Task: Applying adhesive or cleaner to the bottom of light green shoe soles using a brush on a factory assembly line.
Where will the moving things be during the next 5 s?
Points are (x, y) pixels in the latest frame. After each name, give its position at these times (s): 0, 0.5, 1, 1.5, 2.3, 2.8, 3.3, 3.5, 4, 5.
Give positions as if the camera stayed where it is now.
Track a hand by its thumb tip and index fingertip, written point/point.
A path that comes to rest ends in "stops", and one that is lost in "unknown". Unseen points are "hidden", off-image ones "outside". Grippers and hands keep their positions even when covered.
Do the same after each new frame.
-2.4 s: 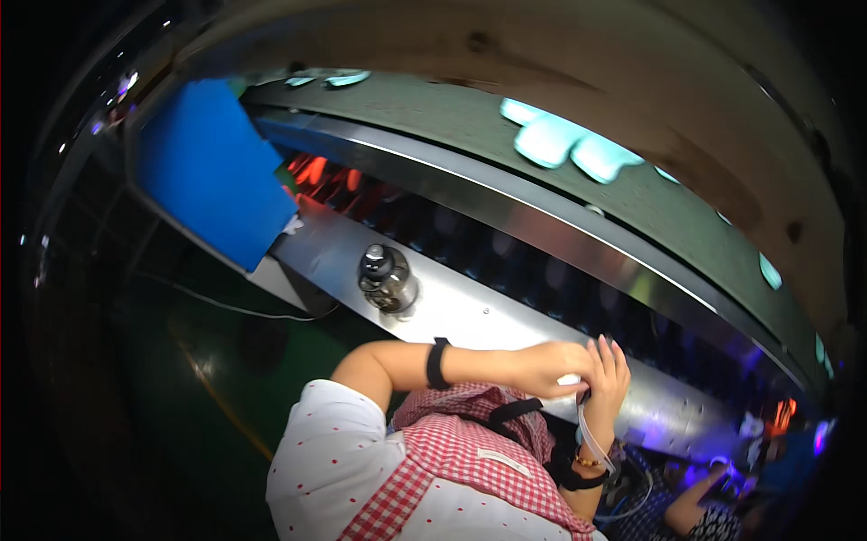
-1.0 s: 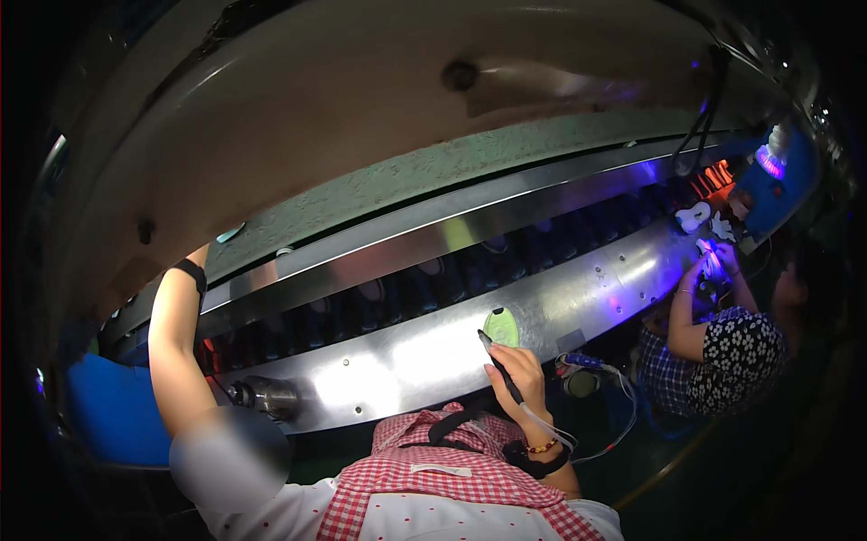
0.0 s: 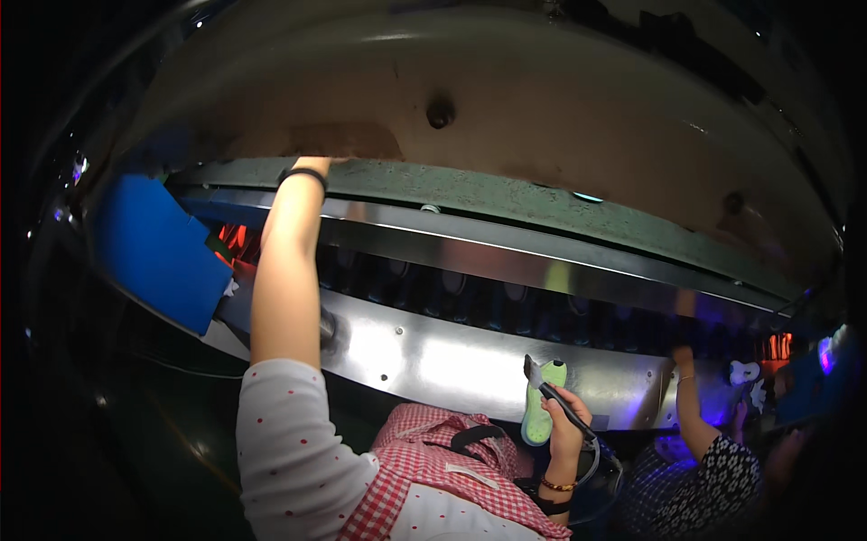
black-handled brush with feed tube: (558, 400) (516, 368) (519, 375) (501, 366) (476, 380) (456, 376) (483, 364) (466, 394) (457, 395) (485, 368)
light green shoe sole: hidden (345, 204) (391, 326) (459, 363) (427, 336) (406, 312) (372, 286) (371, 284) (439, 283) (418, 338)
left hand: (360, 144)/(356, 122) (302, 214)/(304, 204) (358, 305)/(403, 308) (422, 317)/(476, 334) (395, 299)/(449, 309) (360, 286)/(431, 283) (312, 272)/(391, 247) (310, 268)/(392, 246) (381, 305)/(428, 301) (372, 320)/(411, 331)
right hand: (554, 399)/(558, 387) (507, 371)/(512, 358) (506, 375)/(510, 361) (494, 368)/(494, 356) (464, 387)/(462, 373) (441, 384)/(438, 368) (473, 370)/(473, 358) (455, 396)/(449, 381) (446, 408)/(440, 393) (477, 377)/(472, 362)

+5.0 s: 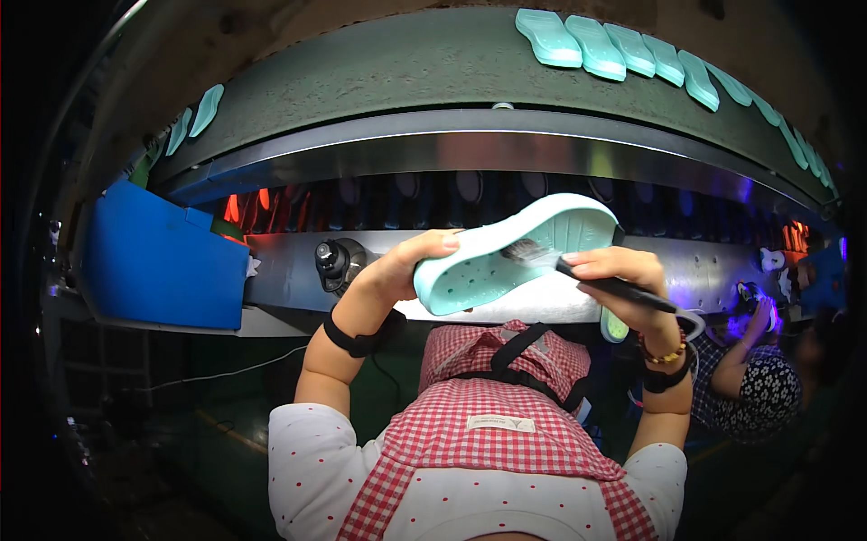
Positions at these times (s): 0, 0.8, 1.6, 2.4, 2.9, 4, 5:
black-handled brush with feed tube: (593, 276) (522, 347) (564, 336) (544, 326) (559, 326) (590, 315) (596, 282)
light green shoe sole: (515, 253) (455, 252) (434, 229) (493, 191) (505, 184) (512, 273) (516, 260)
left hand: (452, 242)/(490, 245) (380, 217)/(463, 206) (332, 228)/(422, 185) (429, 235)/(494, 212) (446, 245)/(482, 200) (491, 275)/(512, 255) (473, 267)/(509, 252)
right hand: (584, 287)/(579, 271) (514, 347)/(506, 337) (551, 354)/(543, 336) (538, 334)/(529, 319) (546, 340)/(541, 325) (585, 326)/(574, 313) (606, 282)/(600, 267)

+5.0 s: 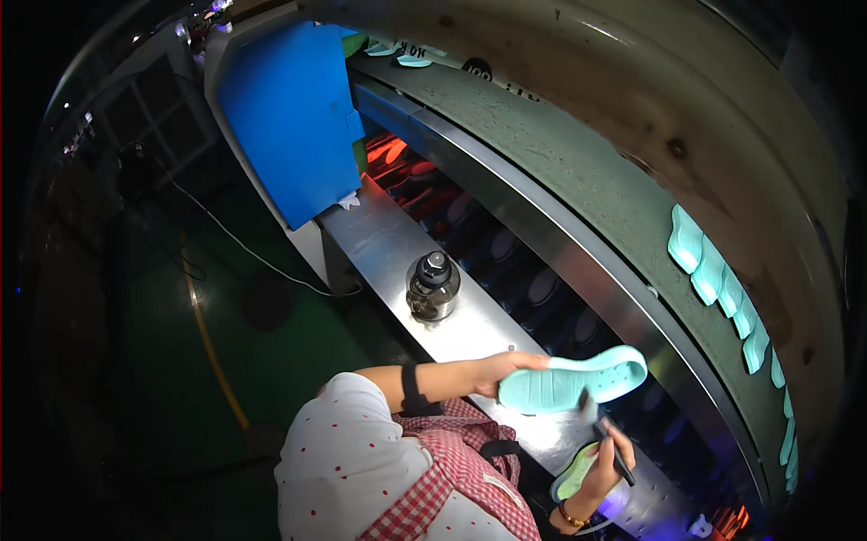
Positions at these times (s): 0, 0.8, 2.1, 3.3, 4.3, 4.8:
black-handled brush with feed tube: (607, 437) (616, 451) (621, 454) (608, 438) (593, 486) (612, 452)
light green shoe sole: (572, 383) (447, 58) stops
light green shoe sole: (684, 239) (683, 240) (548, 411) (567, 414) (601, 353) (622, 351)
left hand: (552, 365)/(573, 374) (684, 228)/(681, 207) (559, 368)/(579, 407) (560, 354)/(602, 397) (553, 300)/(630, 329) (594, 317)/(638, 342)
right hand: (615, 441)/(617, 429) (624, 463)/(626, 451) (615, 469)/(628, 451) (594, 439)/(602, 427) (586, 486)/(597, 477) (609, 457)/(615, 443)

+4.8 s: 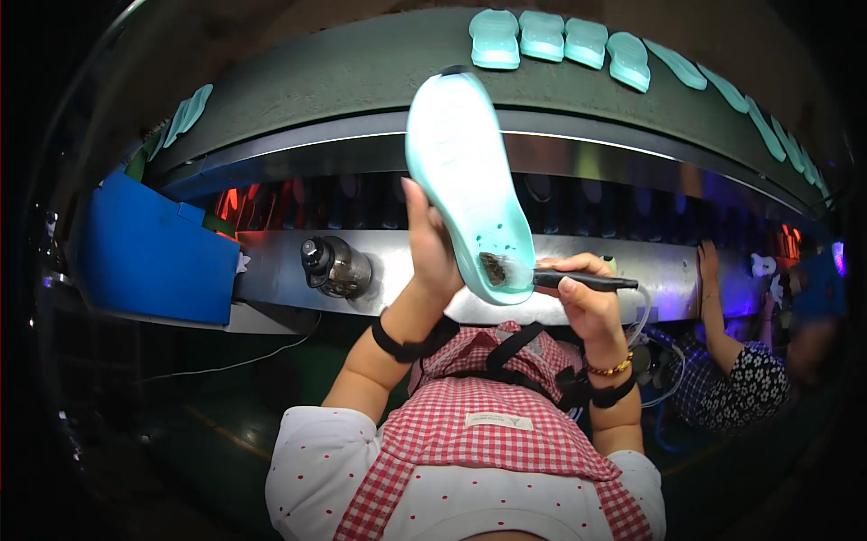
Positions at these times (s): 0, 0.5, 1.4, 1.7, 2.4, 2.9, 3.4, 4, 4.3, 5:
black-handled brush with feed tube: (559, 279) (556, 342) (583, 312) (575, 312) (564, 282) (571, 339) (575, 281) (575, 283) (567, 316) (609, 342)
light green shoe sole: (469, 185) (547, 270) (495, 257) (465, 258) (481, 261) (452, 230) (488, 180) (506, 181) (507, 175) (561, 288)
left hand: (406, 185)/(485, 164) (503, 257)/(533, 260) (446, 232)/(487, 237) (421, 206)/(505, 204) (406, 219)/(498, 202) (366, 213)/(471, 180) (416, 180)/(487, 159) (453, 209)/(494, 184) (453, 205)/(495, 178) (535, 271)/(550, 264)
right hand: (561, 285)/(555, 268) (553, 352)/(543, 338) (571, 327)/(566, 309) (569, 325)/(569, 306) (544, 290)/(541, 269) (564, 350)/(559, 333) (584, 288)/(576, 268) (564, 293)/(562, 275) (555, 331)/(555, 315) (611, 349)/(588, 346)

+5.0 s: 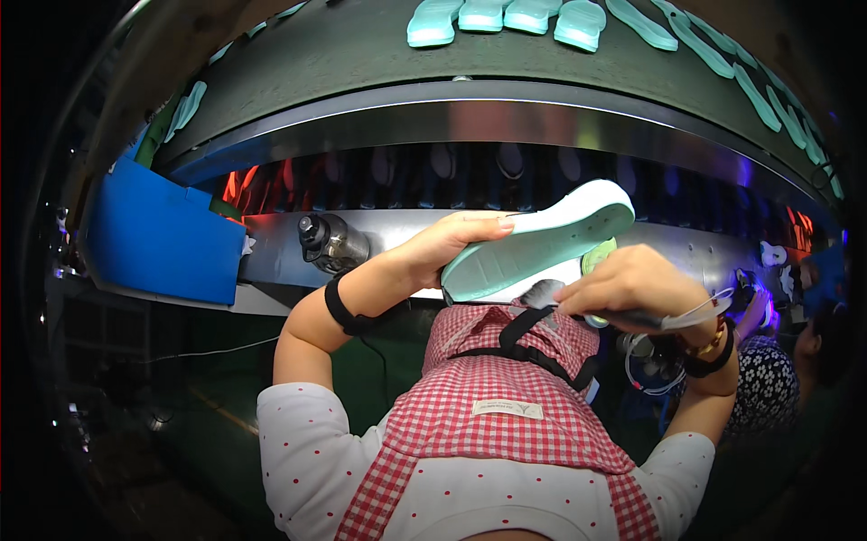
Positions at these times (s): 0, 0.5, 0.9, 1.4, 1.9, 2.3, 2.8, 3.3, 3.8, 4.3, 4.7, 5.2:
black-handled brush with feed tube: (596, 307) (569, 241) (566, 252) (583, 232) (600, 271) (598, 242) (545, 232) (505, 212) (534, 217) (549, 227) (537, 255) (534, 251)
light green shoe sole: (539, 243) (526, 220) (436, 197) (193, 101) stops
light green shoe sole: (433, 23) (433, 23) (433, 23) (433, 23) (407, 20) (353, 94) (470, 223) (490, 229) (491, 228) (424, 165) (403, 139) (461, 126)
left hand: (513, 228)/(535, 226) (492, 212)/(531, 219) (413, 207)/(456, 197) (297, 34)/(315, 34) (452, 46)/(442, 33) (387, 132)/(376, 119) (431, 210)/(484, 207) (441, 205)/(491, 192) (435, 191)/(506, 183) (363, 175)/(450, 141) (335, 164)/(429, 121) (411, 176)/(478, 166)
right hand: (598, 315)/(573, 310) (571, 246)/(559, 232) (577, 263)/(567, 242) (597, 239)/(588, 221) (611, 276)/(606, 258) (603, 251)/(603, 231) (543, 240)/(538, 225) (494, 213)/(492, 196) (515, 223)/(509, 207) (534, 241)/(529, 219) (530, 265)/(522, 246) (524, 263)/(516, 243)

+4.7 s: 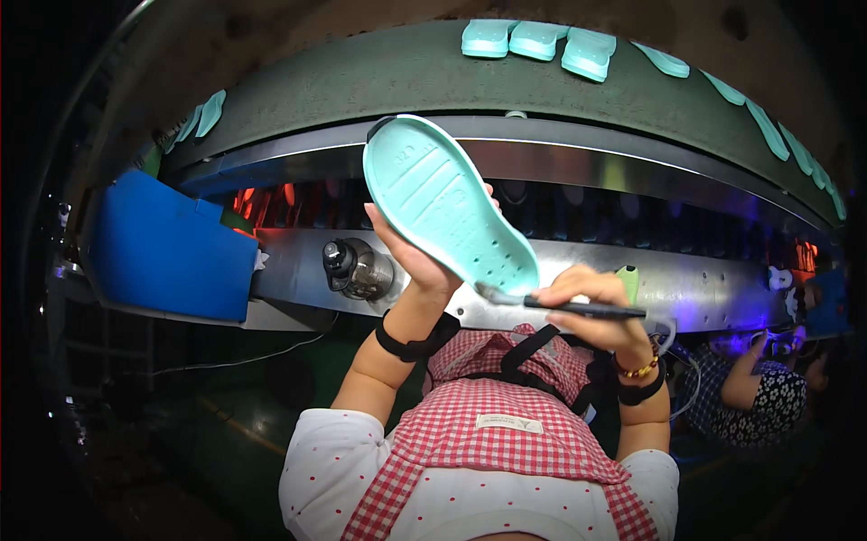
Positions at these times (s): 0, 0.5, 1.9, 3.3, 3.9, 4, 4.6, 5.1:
black-handled brush with feed tube: (562, 304) (560, 302) (616, 353) (586, 310) (559, 318) (571, 312) (566, 327) (588, 332)
light green shoe sole: (448, 208) (501, 183) (485, 259) (469, 237) (511, 206) (508, 201) (517, 185) (559, 280)
left hand: (362, 206)/(460, 165) (443, 223)/(507, 212) (401, 209)/(479, 220) (382, 216)/(477, 182) (448, 227)/(520, 211) (445, 224)/(516, 207) (449, 205)/(511, 192) (524, 257)/(547, 266)
right hand: (554, 313)/(549, 296) (550, 313)/(543, 294) (600, 364)/(597, 345) (577, 328)/(573, 310) (558, 320)/(548, 303) (561, 323)/(550, 305) (556, 343)/(549, 326) (588, 352)/(568, 337)

